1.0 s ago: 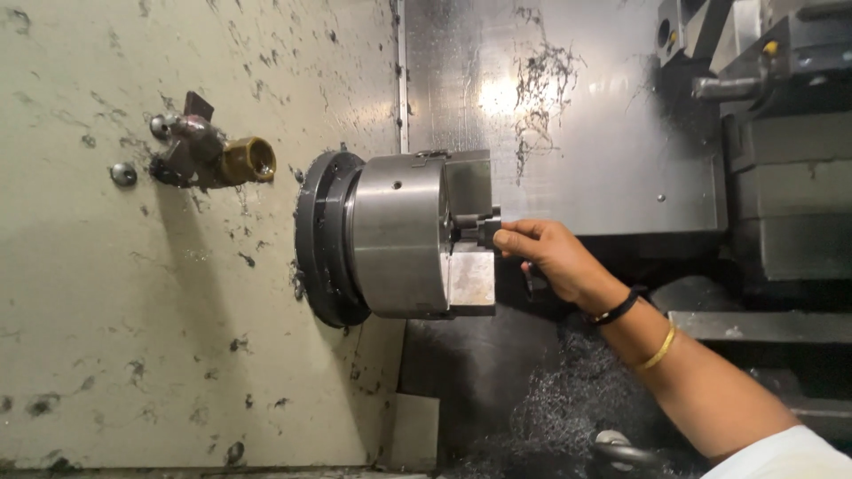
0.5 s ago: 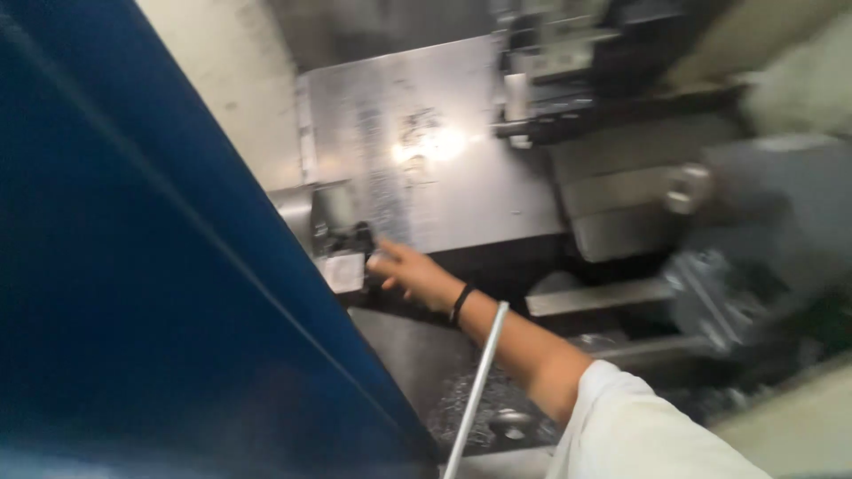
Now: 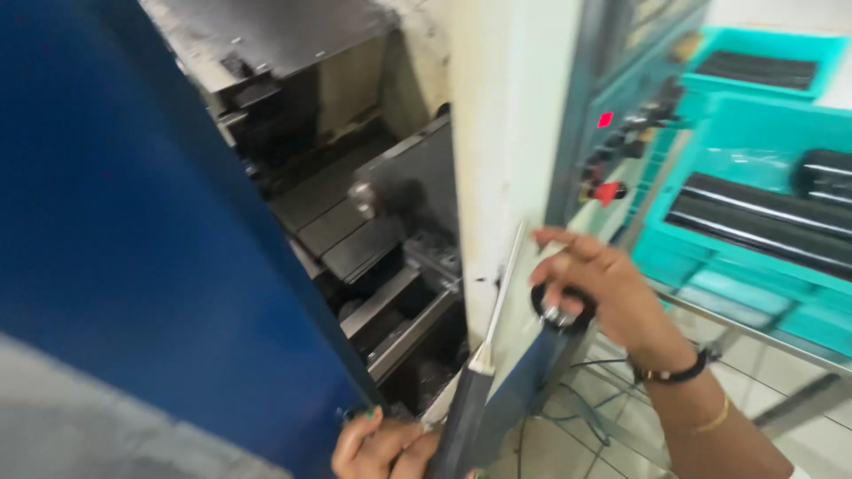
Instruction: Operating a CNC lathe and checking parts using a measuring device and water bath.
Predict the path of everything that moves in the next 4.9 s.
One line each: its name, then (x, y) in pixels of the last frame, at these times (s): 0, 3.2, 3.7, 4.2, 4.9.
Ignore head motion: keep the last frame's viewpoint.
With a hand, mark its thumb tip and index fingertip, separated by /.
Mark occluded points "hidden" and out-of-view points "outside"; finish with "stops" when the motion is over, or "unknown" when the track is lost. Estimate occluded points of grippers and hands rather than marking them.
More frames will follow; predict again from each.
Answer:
black machined ring: (563, 305) outside (481, 474) (473, 457) (479, 459)
black air blow gun: (465, 410) outside outside outside outside
blue sliding lathe door with window: (133, 306) (406, 317) stops
left hand: (465, 449)/(430, 438) (441, 462)/(476, 458) (448, 450)/(486, 449) (443, 430)/(473, 431) (451, 435)/(481, 433)
right hand: (553, 269)/(526, 250) outside outside outside outside

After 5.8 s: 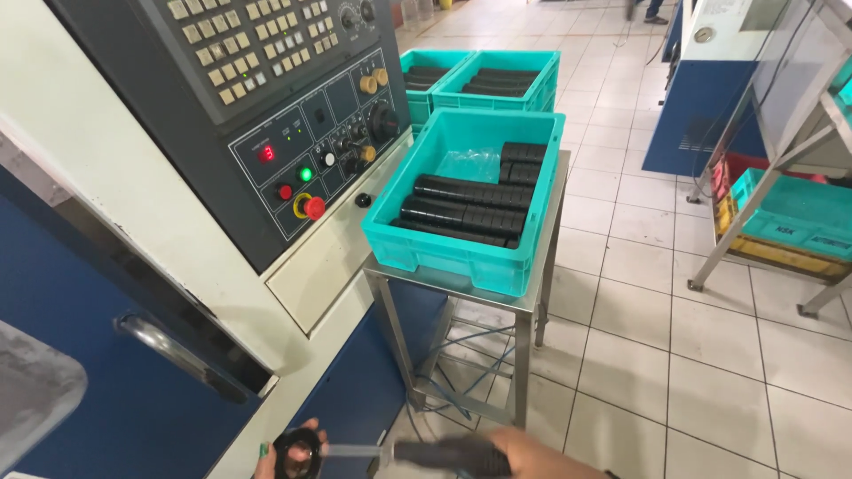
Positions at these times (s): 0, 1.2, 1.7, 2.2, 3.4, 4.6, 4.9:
black machined ring: (297, 452) hidden outside hidden hidden hidden hidden
black air blow gun: (446, 455) (489, 224) (475, 248) stops
right hand: (471, 477)/(457, 458) (471, 269)/(494, 210) outside unknown

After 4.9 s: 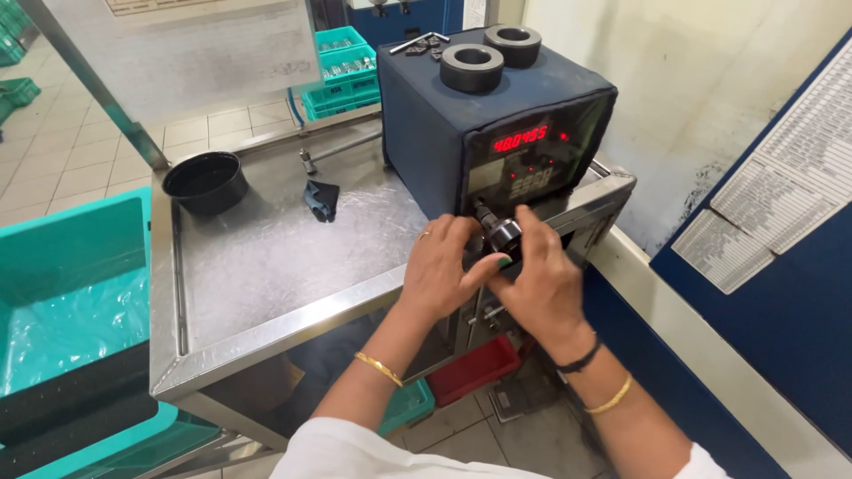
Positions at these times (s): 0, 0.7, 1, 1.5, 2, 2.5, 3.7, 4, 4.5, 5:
black machined ring: (502, 236) (513, 239) (513, 243) (499, 239) (471, 307) (5, 355) hidden hidden hidden hidden
blue sliding lathe door with window: (805, 293) (805, 293) (805, 293) (805, 293) (805, 293) (805, 293) (805, 293) (805, 293) (805, 293) outside
left hand: (500, 258)/(475, 229) (494, 266)/(480, 240) (495, 270)/(479, 243) (478, 249)/(466, 226) (440, 367)/(442, 326) (35, 364)/(7, 367) outside unknown
right hand: (488, 259)/(520, 208) (504, 311)/(490, 302) (493, 283)/(527, 233) (475, 258)/(516, 206) (451, 329)/(471, 271) (438, 310)/(428, 267) unknown

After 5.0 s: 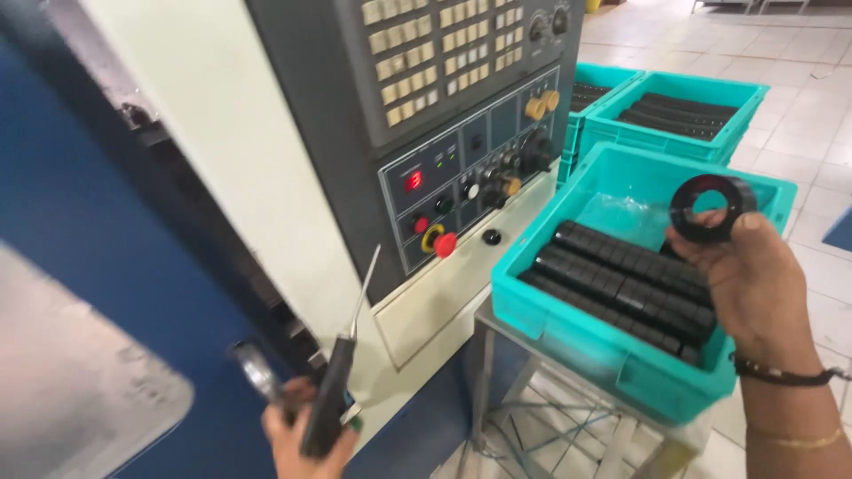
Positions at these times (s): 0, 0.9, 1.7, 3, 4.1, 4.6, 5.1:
black machined ring: hidden hidden outside outside outside outside (7, 405)
black machined ring: (710, 209) (307, 469) (80, 457) outside outside outside outside
right hand: (739, 224)/(709, 227) (327, 459)/(315, 476) (101, 449)/(85, 457) outside outside outside outside

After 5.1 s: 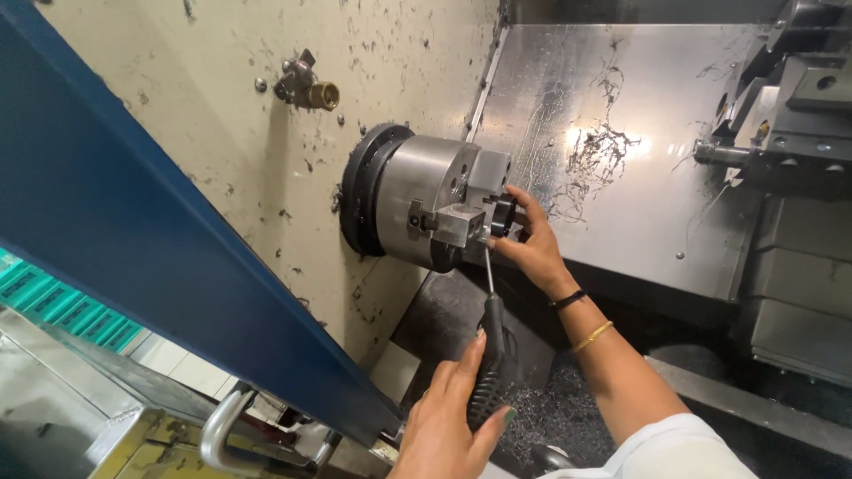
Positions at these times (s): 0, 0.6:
black air blow gun: (493, 353) (491, 330)
left hand: (502, 413)/(473, 332) (498, 392)/(472, 311)

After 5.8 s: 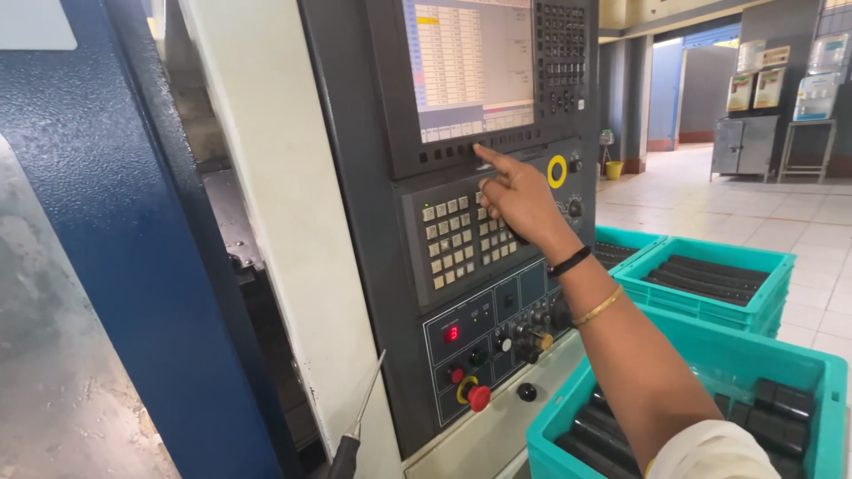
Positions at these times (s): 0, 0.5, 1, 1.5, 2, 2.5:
black machined ring: hidden (528, 243) (524, 476) hidden hidden hidden
blue sliding lathe door with window: hidden (115, 351) outside outside stops
right hand: (484, 189)/(479, 145) (496, 200)/(488, 162) (489, 417)/(490, 373) (469, 465)/(477, 408) outside outside

